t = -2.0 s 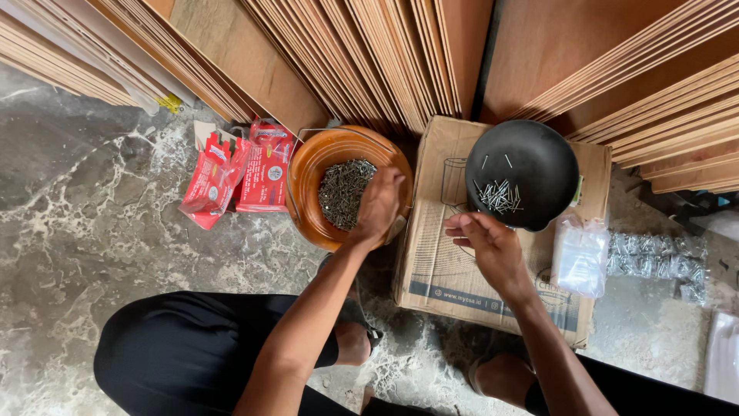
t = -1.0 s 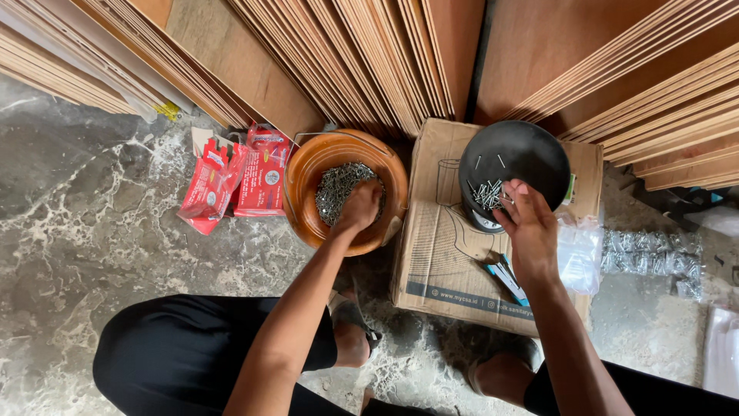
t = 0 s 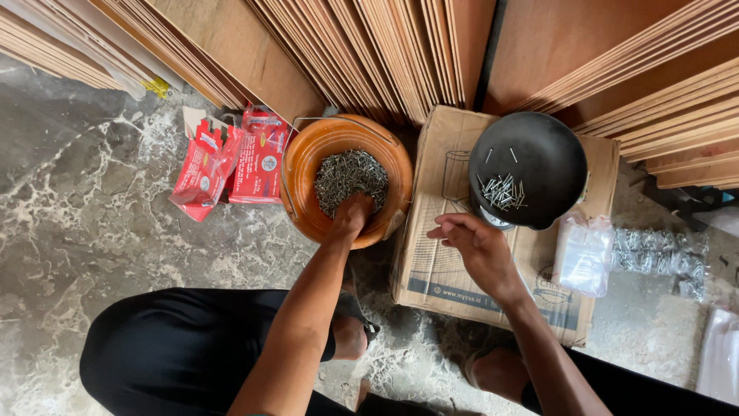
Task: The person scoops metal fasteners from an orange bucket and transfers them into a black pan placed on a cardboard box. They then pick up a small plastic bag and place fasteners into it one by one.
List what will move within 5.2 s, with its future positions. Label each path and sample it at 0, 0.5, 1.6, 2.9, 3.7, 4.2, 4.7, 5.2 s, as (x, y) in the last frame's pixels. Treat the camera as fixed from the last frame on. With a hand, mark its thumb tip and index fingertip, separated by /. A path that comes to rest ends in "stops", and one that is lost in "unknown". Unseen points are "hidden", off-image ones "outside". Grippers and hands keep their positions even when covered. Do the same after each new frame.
pinch of silver nails: hidden hidden (386, 169) (509, 193) hidden hidden hidden hidden
left hand: (368, 219)/(369, 220) (364, 217)/(368, 218) (389, 175)/(389, 171) (357, 199)/(361, 193) (363, 207)/(362, 223) (355, 219)/(359, 210) (357, 208)/(363, 189) (444, 182)/(454, 170)
right hand: (445, 228)/(435, 220) (437, 235)/(426, 227) (441, 231)/(435, 219) (526, 189)/(523, 175) (428, 242)/(417, 232) (428, 243)/(415, 235) (438, 239)/(424, 232) (470, 203)/(460, 193)

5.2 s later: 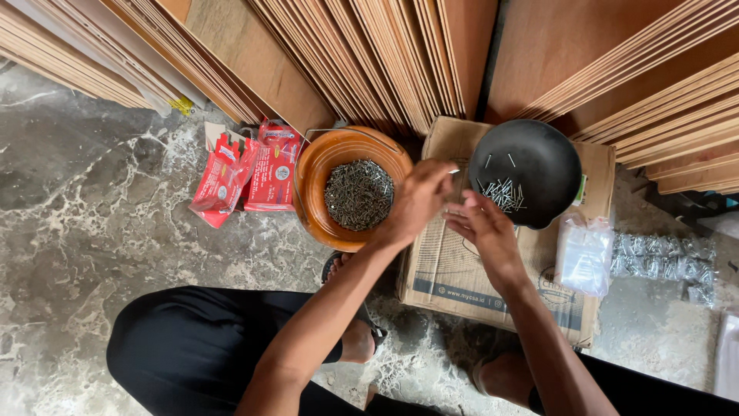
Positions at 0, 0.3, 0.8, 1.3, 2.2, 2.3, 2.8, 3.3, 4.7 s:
pinch of silver nails: (453, 172) (504, 187) (515, 195) hidden hidden hidden hidden hidden hidden
pinch of silver nails: hidden hidden hidden hidden hidden hidden (364, 191) (457, 173) hidden
left hand: (448, 183)/(457, 171) (484, 202)/(484, 203) (398, 188)/(404, 183) (372, 207)/(367, 200) (374, 211)/(375, 223) (371, 216)/(377, 218) (367, 206)/(373, 194) (455, 179)/(461, 180) (365, 222)/(372, 205)
right hand: (471, 200)/(463, 192) (519, 183)/(490, 187) (533, 191)/(531, 182) (474, 203)/(467, 193) (432, 228)/(424, 225) (432, 228)/(424, 225) (441, 225)/(433, 221) (483, 191)/(464, 188) (437, 225)/(429, 212)

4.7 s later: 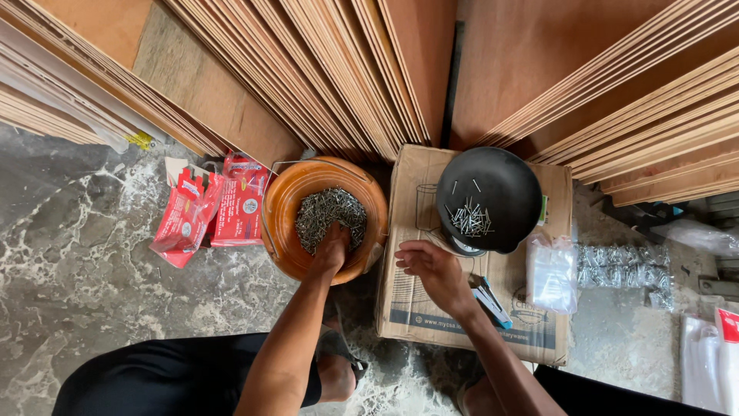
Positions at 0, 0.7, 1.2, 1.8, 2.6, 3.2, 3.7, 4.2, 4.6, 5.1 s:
pinch of silver nails: hidden hidden hidden (421, 206) (490, 230) hidden hidden hidden hidden hidden
left hand: (339, 251)/(344, 233) (345, 239)/(342, 224) (344, 238)/(347, 234) (417, 211)/(420, 206) (384, 215)/(386, 212) (335, 250)/(342, 239) (321, 227)/(319, 222) (316, 234)/(316, 223) (326, 245)/(325, 232) (349, 229)/(347, 224)
right hand: (407, 259)/(398, 246) (400, 275)/(387, 265) (405, 273)/(393, 264) (436, 232)/(429, 220) (525, 219)/(501, 215) (439, 258)/(430, 243) (392, 270)/(384, 258) (378, 262)/(369, 253) (392, 264)/(382, 254) (400, 265)/(391, 255)

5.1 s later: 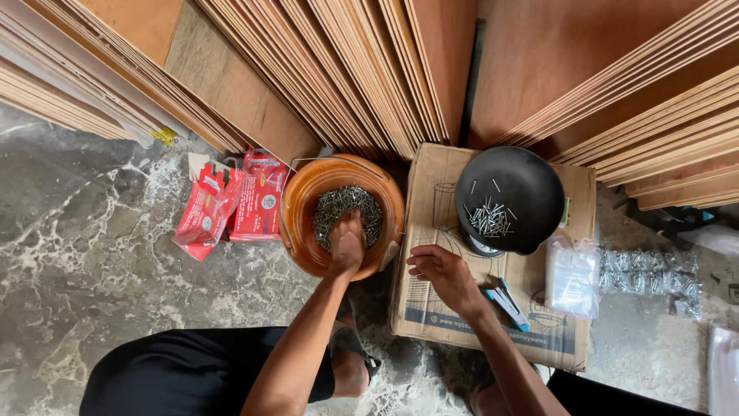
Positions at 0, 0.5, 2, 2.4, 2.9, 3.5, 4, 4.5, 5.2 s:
pinch of silver nails: (351, 214) (442, 209) hidden hidden hidden hidden hidden hidden hidden
pinch of silver nails: hidden hidden hidden hidden (377, 208) (487, 211) hidden hidden hidden
left hand: (367, 226)/(365, 221) (440, 210)/(440, 210) (343, 229)/(346, 214) (348, 243)/(351, 227) (383, 216)/(384, 205) (470, 239)/(478, 225) (363, 221)/(364, 212) (347, 238)/(355, 223) (352, 240)/(356, 231)
right hand: (420, 262)/(410, 252) (465, 211)/(453, 206) (401, 261)/(389, 253) (407, 256)/(398, 249) (422, 244)/(416, 232) (500, 206)/(477, 210) (466, 225)/(458, 212) (415, 258)/(403, 252) (413, 263)/(400, 256)

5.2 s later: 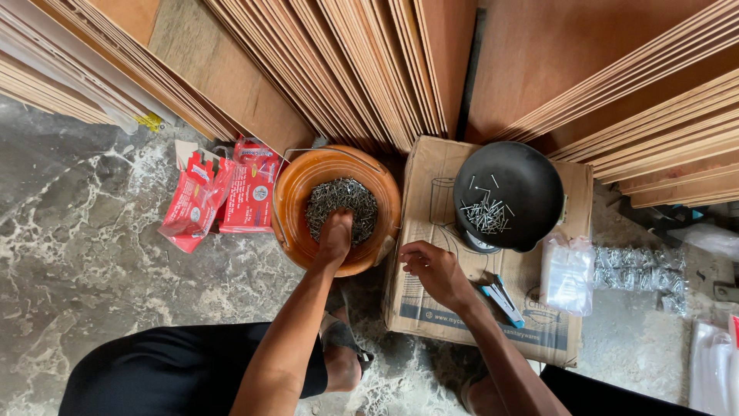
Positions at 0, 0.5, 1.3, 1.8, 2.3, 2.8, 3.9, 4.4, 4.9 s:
pinch of silver nails: hidden hidden (489, 208) (505, 215) hidden hidden hidden hidden hidden
pinch of silver nails: hidden hidden hidden hidden hidden hidden (357, 204) (472, 216) (509, 222)
left hand: (347, 234)/(351, 225) (346, 224)/(349, 209) (477, 226)/(485, 218) (386, 203)/(385, 200) (346, 231)/(354, 219) (346, 240)/(348, 233) (360, 212)/(367, 209) (459, 224)/(473, 218) (414, 199)/(414, 191)
right hand: (412, 260)/(399, 253) (422, 260)/(408, 254) (499, 206)/(472, 207) (522, 202)/(508, 202) (427, 241)/(419, 232) (416, 252)/(405, 245) (421, 257)/(409, 248) (486, 211)/(455, 216) (539, 208)/(514, 207)

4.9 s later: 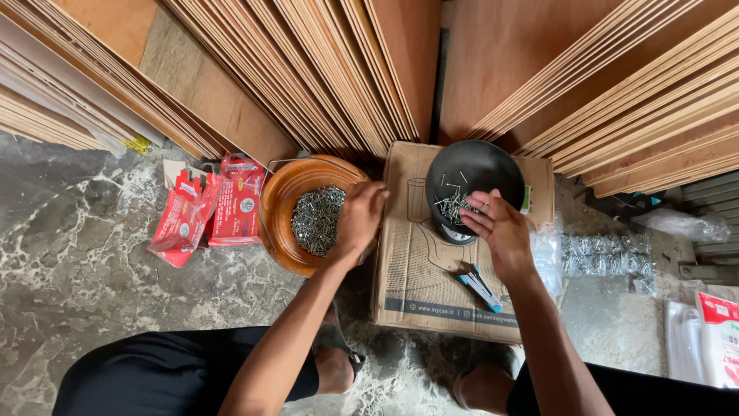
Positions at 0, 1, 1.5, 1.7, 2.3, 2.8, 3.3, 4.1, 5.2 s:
pinch of silver nails: hidden hidden hidden hidden (334, 209) (409, 190) (457, 205) hidden hidden
left hand: (386, 195)/(386, 187) (329, 242)/(334, 231) (336, 244)/(338, 240) (334, 242)/(335, 240) (339, 219)/(342, 213) (406, 206)/(411, 204) (398, 199)/(400, 199) (331, 246)/(334, 234) (332, 235)/(336, 233)
right hand: (493, 190)/(474, 194) (395, 245)/(385, 240) (397, 243)/(387, 239) (397, 244)/(389, 239) (400, 244)/(390, 240) (428, 204)/(416, 201) (468, 204)/(466, 193) (403, 229)/(394, 221) (408, 239)/(397, 231)

